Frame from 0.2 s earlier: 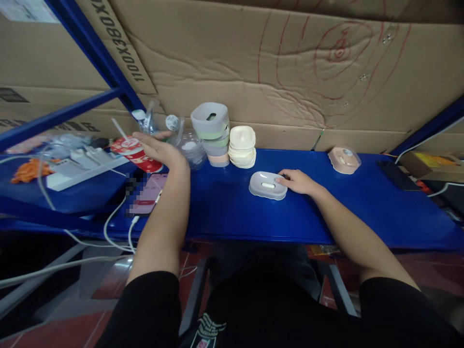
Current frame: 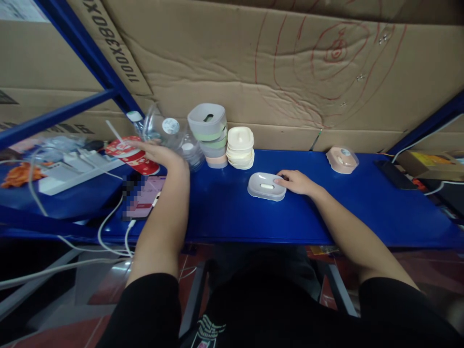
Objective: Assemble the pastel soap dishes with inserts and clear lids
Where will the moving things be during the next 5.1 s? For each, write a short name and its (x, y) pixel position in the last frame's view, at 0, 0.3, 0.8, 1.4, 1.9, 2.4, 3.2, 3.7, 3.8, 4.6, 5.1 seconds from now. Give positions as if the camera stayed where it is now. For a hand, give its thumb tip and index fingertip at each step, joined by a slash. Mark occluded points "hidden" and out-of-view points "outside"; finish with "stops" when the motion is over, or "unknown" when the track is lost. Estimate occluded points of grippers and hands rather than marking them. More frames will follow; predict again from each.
lavender soap dish with cream base: (267, 187) (267, 187) (267, 187) (267, 187) (268, 188) (269, 181) (268, 178) (311, 158) (312, 157) (319, 160) (319, 160)
clear plastic lid: (162, 128) (157, 125) (162, 122) (265, 177) (269, 182) (270, 177) (269, 173) (311, 153) (312, 152) (320, 155) (320, 155)
cream soap dish base: (240, 138) (240, 138) (240, 138) (240, 138) (240, 138) (240, 138) (240, 138) (240, 138) (240, 138) (240, 139) (267, 156)
left hand: (124, 147)/(151, 142) (119, 150)/(143, 147) (106, 144)/(147, 146) (249, 152)/(252, 166) (261, 174)/(258, 175) (264, 176)/(259, 169) (260, 186)/(255, 164) (257, 181)/(255, 163) (254, 173)/(251, 156) (235, 155)/(233, 148) (254, 173)/(254, 167)
right hand: (274, 180)/(275, 180) (274, 180)/(276, 180) (274, 176)/(277, 176) (271, 194)/(268, 163) (276, 196)/(272, 173) (277, 193)/(274, 170) (274, 193)/(265, 169) (299, 165)/(303, 154) (300, 163)/(304, 155) (280, 174)/(282, 162) (289, 159)/(284, 151)

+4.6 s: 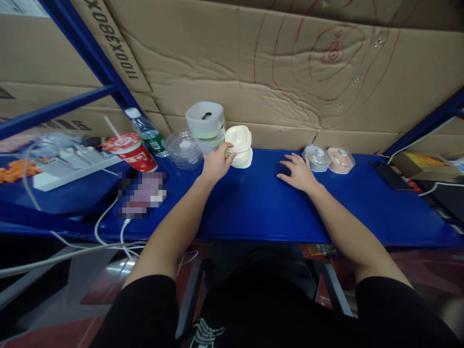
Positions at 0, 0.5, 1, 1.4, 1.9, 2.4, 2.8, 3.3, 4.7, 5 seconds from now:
cream soap dish base: (238, 138) (264, 154) (268, 186) (265, 186) (266, 192) stops
lavender slotted insert: (205, 117) (205, 117) (205, 117) (206, 116) (203, 105) (266, 177) (261, 183) stops
clear plastic lid: (184, 146) (184, 146) (184, 146) (184, 146) (184, 146) (184, 146) (184, 146) (184, 146) (255, 159) (261, 168)
left hand: (233, 154)/(231, 147) (251, 172)/(252, 166) (232, 149)/(230, 146) (218, 126)/(202, 111) (213, 116)/(201, 115) (256, 190)/(255, 175) (250, 196)/(254, 179) (232, 157)/(222, 158) (232, 141)/(233, 153) (251, 157)/(250, 162)
right hand: (278, 174)/(280, 162) (286, 159)/(281, 151) (279, 182)/(284, 188) (273, 182)/(282, 194) (270, 184)/(282, 193) (285, 155)/(280, 172) (269, 178)/(271, 175) (269, 180)/(268, 172) (272, 175)/(270, 163) (274, 165)/(282, 178)

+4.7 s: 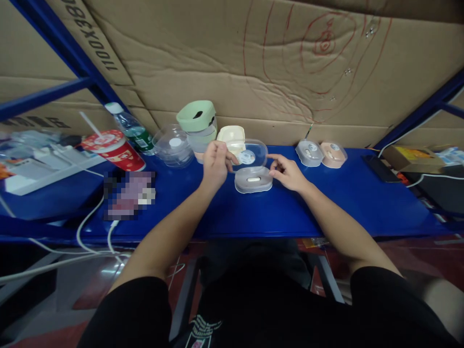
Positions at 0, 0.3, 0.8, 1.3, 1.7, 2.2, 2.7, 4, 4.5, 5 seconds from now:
lavender slotted insert: (253, 180) (253, 180) (254, 181) (254, 181) (258, 178) (266, 170) (287, 154) (303, 155) stops
clear plastic lid: (247, 156) (254, 165) (254, 174) (254, 174) (258, 173) (266, 164) (287, 149) (303, 150) stops
cream soap dish base: (231, 136) (231, 136) (231, 136) (231, 136) (231, 136) (231, 136) (230, 139) (256, 173) (255, 186) (252, 189)
left hand: (222, 137)/(225, 149) (243, 154)/(243, 159) (251, 171)/(237, 180) (247, 170)/(239, 174) (249, 173)/(249, 174) (249, 174)/(250, 163) (236, 160)/(231, 146) (244, 168)/(236, 174) (202, 135)/(187, 119) (197, 135)/(184, 124)
right hand: (265, 171)/(264, 159) (267, 162)/(276, 174) (264, 168)/(275, 180) (264, 167)/(274, 179) (270, 164)/(278, 174) (260, 176)/(256, 168) (280, 165)/(275, 157) (270, 164)/(279, 176) (263, 176)/(275, 185) (264, 177)/(277, 185)

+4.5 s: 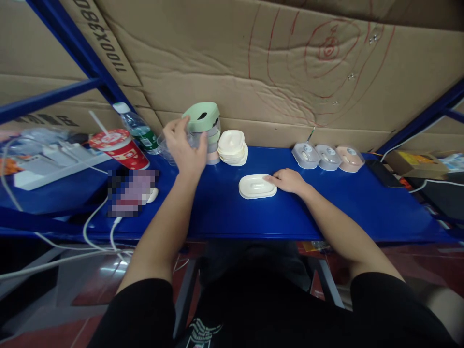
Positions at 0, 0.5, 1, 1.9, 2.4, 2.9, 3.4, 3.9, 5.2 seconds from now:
green slotted insert: (201, 117) (201, 115) (191, 104) (258, 183) stops
clear plastic lid: (179, 143) (179, 143) (179, 143) (179, 143) (179, 143) (177, 145) (157, 130) (253, 162) (258, 175)
left hand: (206, 135)/(192, 119) (201, 135)/(189, 125) (200, 135)/(188, 126) (240, 190)/(247, 178) (236, 176)/(235, 167) (192, 147)/(178, 152) (167, 127)/(160, 130) (234, 144)/(234, 151) (250, 169)/(249, 173)
right hand: (265, 177)/(277, 187) (266, 178)/(278, 187) (265, 178)/(279, 186) (267, 181)/(280, 189) (266, 181)/(278, 189) (265, 180)/(277, 188) (265, 179)/(277, 188) (266, 171)/(271, 171) (269, 163)/(280, 182)

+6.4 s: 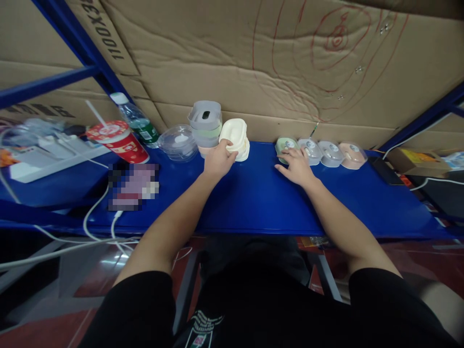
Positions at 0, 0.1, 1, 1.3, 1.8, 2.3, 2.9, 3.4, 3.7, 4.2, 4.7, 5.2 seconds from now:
cream soap dish base: (233, 134) (232, 133) (232, 133) (232, 130) (248, 128) (264, 176) (258, 179) (260, 186) stops
lavender slotted insert: (205, 115) (205, 115) (205, 115) (205, 115) (205, 115) (205, 115) (204, 109) (203, 113) (207, 114) (239, 113) (262, 170) (262, 183)
left hand: (235, 154)/(233, 146) (235, 154)/(232, 147) (234, 146)/(229, 141) (232, 145)/(227, 139) (240, 155)/(238, 147) (252, 190)/(242, 183) (212, 138)/(208, 128) (212, 134)/(201, 126) (209, 128)/(197, 126) (230, 139)/(219, 137) (246, 156)/(250, 157) (251, 176)/(250, 174)
right hand: (276, 165)/(276, 158) (275, 165)/(274, 158) (273, 169)/(272, 160) (272, 171)/(272, 160) (290, 149)/(277, 145) (273, 174)/(272, 175) (268, 175)/(267, 169) (267, 179)/(262, 171) (267, 179)/(263, 172) (270, 165)/(271, 151) (274, 161)/(283, 170) (269, 170)/(278, 178)

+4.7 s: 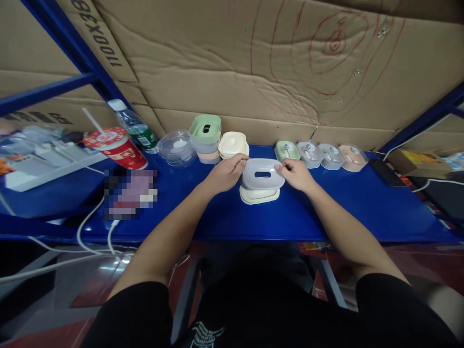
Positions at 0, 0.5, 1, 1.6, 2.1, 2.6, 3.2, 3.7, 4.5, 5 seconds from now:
lavender slotted insert: (262, 174) (262, 187) (260, 185) (259, 186) (259, 186) (259, 186) (259, 186) (260, 186) (265, 163) (266, 157)
clear plastic lid: (178, 146) (178, 146) (178, 146) (176, 145) (175, 144) (150, 102) (259, 173) (261, 180) (266, 157) (266, 152)
left hand: (245, 161)/(249, 161) (251, 181)/(250, 178) (248, 175)/(247, 176) (196, 137)/(194, 144) (185, 153)/(182, 154) (156, 117)/(147, 125) (247, 158)/(246, 166) (255, 171)/(246, 182) (255, 168)/(253, 167) (240, 163)/(236, 152)
right hand: (274, 165)/(284, 174) (269, 174)/(279, 182) (267, 175)/(269, 176) (267, 177)/(268, 177) (267, 178)/(268, 178) (267, 177)/(268, 175) (270, 168)/(281, 178) (267, 176)/(281, 185) (273, 170)/(266, 161) (270, 176)/(267, 160)

